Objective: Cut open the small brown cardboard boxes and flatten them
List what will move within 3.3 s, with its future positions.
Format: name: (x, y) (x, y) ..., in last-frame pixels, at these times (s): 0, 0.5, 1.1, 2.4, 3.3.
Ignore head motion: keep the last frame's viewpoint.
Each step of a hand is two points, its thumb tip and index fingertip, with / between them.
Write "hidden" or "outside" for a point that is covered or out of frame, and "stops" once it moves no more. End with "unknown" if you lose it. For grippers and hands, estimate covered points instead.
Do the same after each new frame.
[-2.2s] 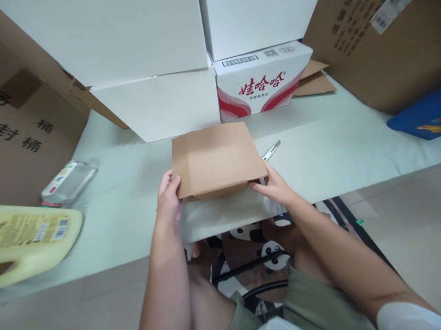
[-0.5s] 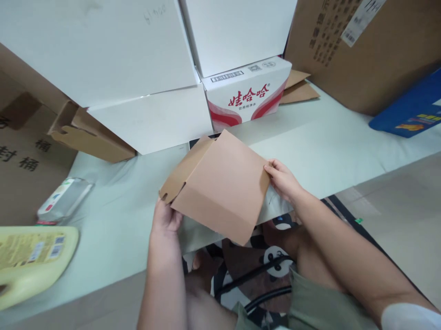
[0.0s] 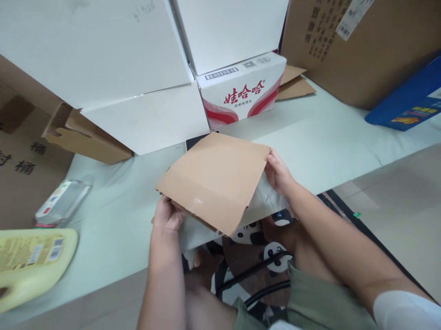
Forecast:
small brown cardboard box: (215, 182) (228, 197) (213, 169) (363, 63) (307, 90)
left hand: (177, 189)/(179, 182) (174, 184)/(178, 181) (178, 197)/(163, 173) (180, 185)/(178, 183) (186, 179)/(185, 179)
right hand: (268, 154)/(259, 149) (278, 148)/(271, 160) (253, 165)/(257, 164) (334, 102)/(339, 103) (291, 97)/(291, 98)

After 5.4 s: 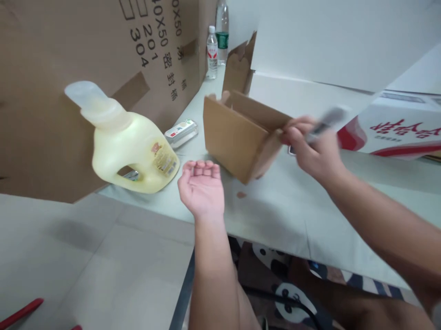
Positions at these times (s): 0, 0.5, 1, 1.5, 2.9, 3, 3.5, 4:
small brown cardboard box: (243, 136) (349, 203) (360, 198) (369, 203) (372, 187) (370, 195) (385, 240) (385, 237)
white utility knife: (320, 128) outside outside outside outside outside outside hidden
left hand: (184, 167)/(196, 161) (334, 189)/(313, 169) (334, 181)/(316, 174) (341, 185)/(316, 173) (329, 185)/(326, 195) (329, 189)/(324, 196) (343, 192)/(334, 175) (350, 193)/(342, 182)
right hand: (287, 128)/(287, 146) (419, 215)/(390, 199) (415, 228)/(420, 198) outside/(413, 203) (413, 216)/(417, 190) (415, 218)/(422, 190) (386, 255)/(381, 225) unknown

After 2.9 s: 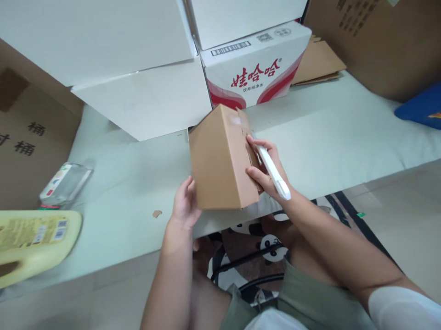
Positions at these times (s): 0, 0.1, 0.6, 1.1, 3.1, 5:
small brown cardboard box: (222, 159) (226, 166) (215, 213) (225, 205) (210, 192) (204, 194)
white utility knife: (271, 169) (273, 172) (249, 219) hidden hidden hidden
left hand: (195, 174)/(209, 178) (202, 176)/(213, 178) (187, 183)/(185, 168) (190, 183)/(194, 170) unknown
right hand: (243, 174)/(249, 145) (244, 175)/(249, 145) (226, 222)/(216, 199) unknown

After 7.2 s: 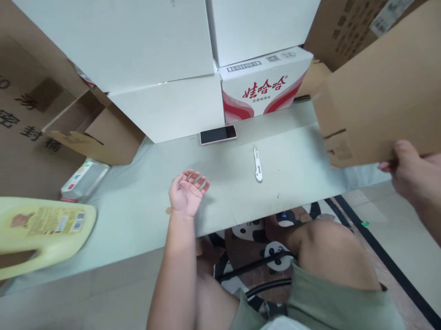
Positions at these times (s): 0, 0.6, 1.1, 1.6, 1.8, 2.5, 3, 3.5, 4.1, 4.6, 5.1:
small brown cardboard box: (382, 96) (311, 85) stops
small brown cardboard box: (96, 130) (96, 130) (96, 130) (103, 139) (87, 133) (238, 167) (229, 159) (230, 157) (237, 166) (213, 155) (219, 138)
white utility knife: (258, 165) (255, 166) (147, 168) (60, 137) (62, 131) (267, 172) (291, 164) (281, 155) (278, 158) (282, 160) (276, 178)
left hand: (184, 173)/(190, 173) (173, 177)/(180, 176) (115, 203)/(119, 201) (97, 209)/(103, 210) (94, 213)/(103, 213) (155, 187)/(165, 173) (203, 182)/(206, 161) (206, 171)/(194, 155) (207, 175)/(204, 159) (171, 169)/(174, 159) (199, 168)/(206, 163)
right hand: (391, 142)/(384, 155) (253, 172)/(255, 168) (169, 172)/(167, 166) (86, 145)/(85, 143) (81, 140)/(80, 137) (266, 160)/(266, 156) (290, 174)/(262, 159) (266, 163)/(272, 138) (265, 165)/(261, 161) (272, 158)/(261, 153) (261, 194)/(246, 168)

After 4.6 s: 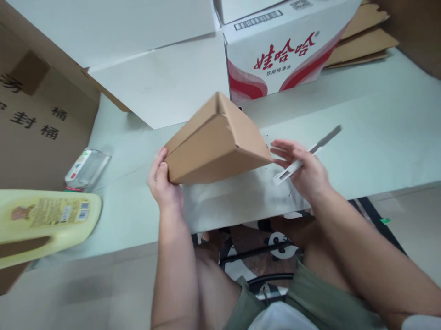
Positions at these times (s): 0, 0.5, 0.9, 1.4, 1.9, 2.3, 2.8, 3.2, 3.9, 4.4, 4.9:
small brown cardboard box: (215, 143) (222, 124) (246, 131) (251, 151) (232, 172) (230, 172) (232, 171) (238, 170) (238, 171) (239, 169) (232, 168)
white utility knife: (305, 158) (295, 198) (321, 196) (334, 181) (306, 200) (297, 213) (293, 208) (311, 187) (289, 152) (329, 159) (292, 190)
left hand: (165, 162)/(169, 150) (197, 162)/(207, 153) (219, 163)/(228, 162) (233, 175)/(234, 179) (219, 179)/(222, 157) (212, 183)/(220, 160) (212, 182)/(223, 160) (213, 181)/(223, 158) (209, 187)/(217, 159) stops
right hand: (288, 151)/(273, 143) (271, 201)/(254, 167) (291, 196)/(271, 164) (297, 184)/(274, 167) (275, 207)/(246, 196) (268, 205)/(243, 197) (271, 200)/(247, 189) (297, 182)/(272, 171) (285, 145)/(289, 141) (314, 161)/(286, 151) (248, 184)/(242, 175)

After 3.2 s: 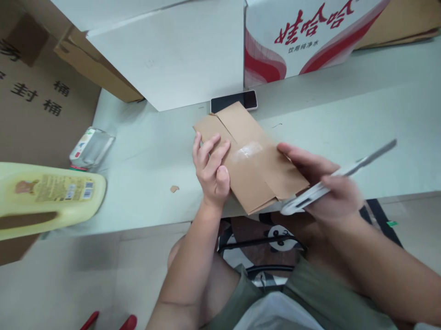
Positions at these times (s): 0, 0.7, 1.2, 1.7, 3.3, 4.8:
small brown cardboard box: (248, 158) (245, 160) (247, 158) (239, 157) (224, 149) (240, 138)
white utility knife: (334, 181) (304, 143) (367, 147) (312, 182) (297, 131) (306, 118)
left hand: (221, 167)/(234, 143) (217, 173)/(226, 144) (219, 171)/(227, 143) (220, 172)/(228, 143) (183, 152)/(201, 147) (177, 151)/(193, 144)
right hand: (318, 174)/(290, 160) (302, 134)/(306, 129) (353, 146)/(314, 135) (262, 173)/(256, 161) (300, 146)/(293, 131) (278, 161)/(281, 132)

